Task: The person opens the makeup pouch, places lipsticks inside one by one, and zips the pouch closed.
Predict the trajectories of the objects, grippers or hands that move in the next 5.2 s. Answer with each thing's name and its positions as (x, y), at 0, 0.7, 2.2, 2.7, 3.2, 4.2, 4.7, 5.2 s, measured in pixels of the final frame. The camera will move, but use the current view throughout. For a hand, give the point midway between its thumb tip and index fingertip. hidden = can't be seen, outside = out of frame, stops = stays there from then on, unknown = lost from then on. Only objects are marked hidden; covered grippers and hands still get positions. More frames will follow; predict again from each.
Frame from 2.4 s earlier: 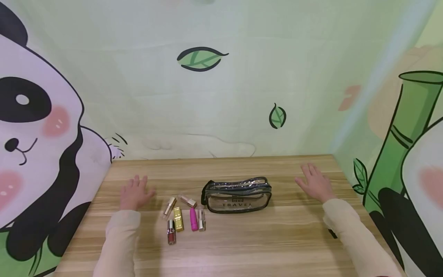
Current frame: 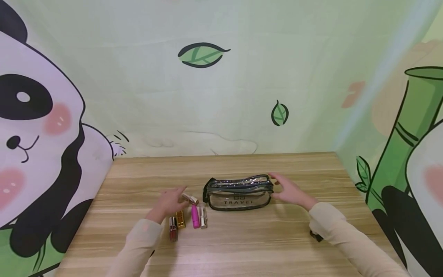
clear makeup pouch with black trim: (239, 193) (239, 193) (241, 194) (243, 193) (246, 193) (249, 192) stops
left hand: (189, 188) (199, 190) (210, 190) (213, 188) (215, 188) (221, 187) (223, 188) (226, 188)
right hand: (263, 180) (260, 180) (260, 182) (262, 182) (265, 183) (268, 182) (269, 180) (273, 181)

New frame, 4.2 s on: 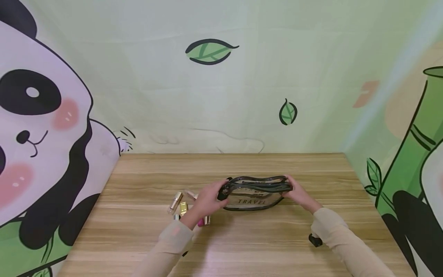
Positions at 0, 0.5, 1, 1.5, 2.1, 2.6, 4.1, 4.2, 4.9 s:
left hand: (226, 186) (228, 187) (231, 187) (230, 187) (230, 187) (230, 187) (233, 185) stops
right hand: (274, 183) (275, 181) (279, 181) (280, 181) (277, 179) (269, 177) (244, 177) (243, 177) (236, 181)

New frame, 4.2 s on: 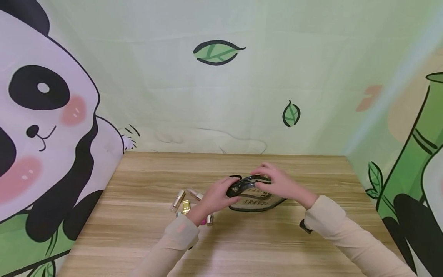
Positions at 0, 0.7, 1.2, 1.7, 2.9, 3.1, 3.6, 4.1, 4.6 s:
clear makeup pouch with black trim: (258, 193) (259, 193) (260, 193) (261, 194) (263, 193) (266, 195) (276, 201) (270, 201) (266, 203)
right hand: (247, 177) (240, 180) (237, 182) (236, 183) (237, 185) (240, 188) stops

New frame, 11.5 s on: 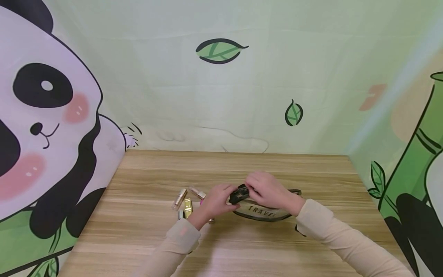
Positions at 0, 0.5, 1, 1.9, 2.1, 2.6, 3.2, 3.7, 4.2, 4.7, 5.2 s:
clear makeup pouch with black trim: (265, 203) (263, 201) (261, 198) (260, 198) stops
left hand: (235, 193) (233, 193) (232, 191) (230, 191) (230, 190) (229, 190) (231, 184) (233, 185) (233, 186) (232, 186) (229, 187)
right hand: (244, 184) (246, 182) (246, 179) (249, 182) (250, 182) (249, 183) (244, 182) (244, 183) (246, 185) (248, 186) (255, 185)

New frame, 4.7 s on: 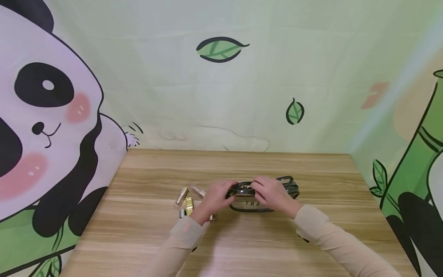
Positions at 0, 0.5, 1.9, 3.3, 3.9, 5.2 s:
left hand: (233, 185) (230, 186) (228, 185) (224, 185) stops
right hand: (249, 185) (256, 184) (266, 184) (280, 180) (285, 181) (288, 182)

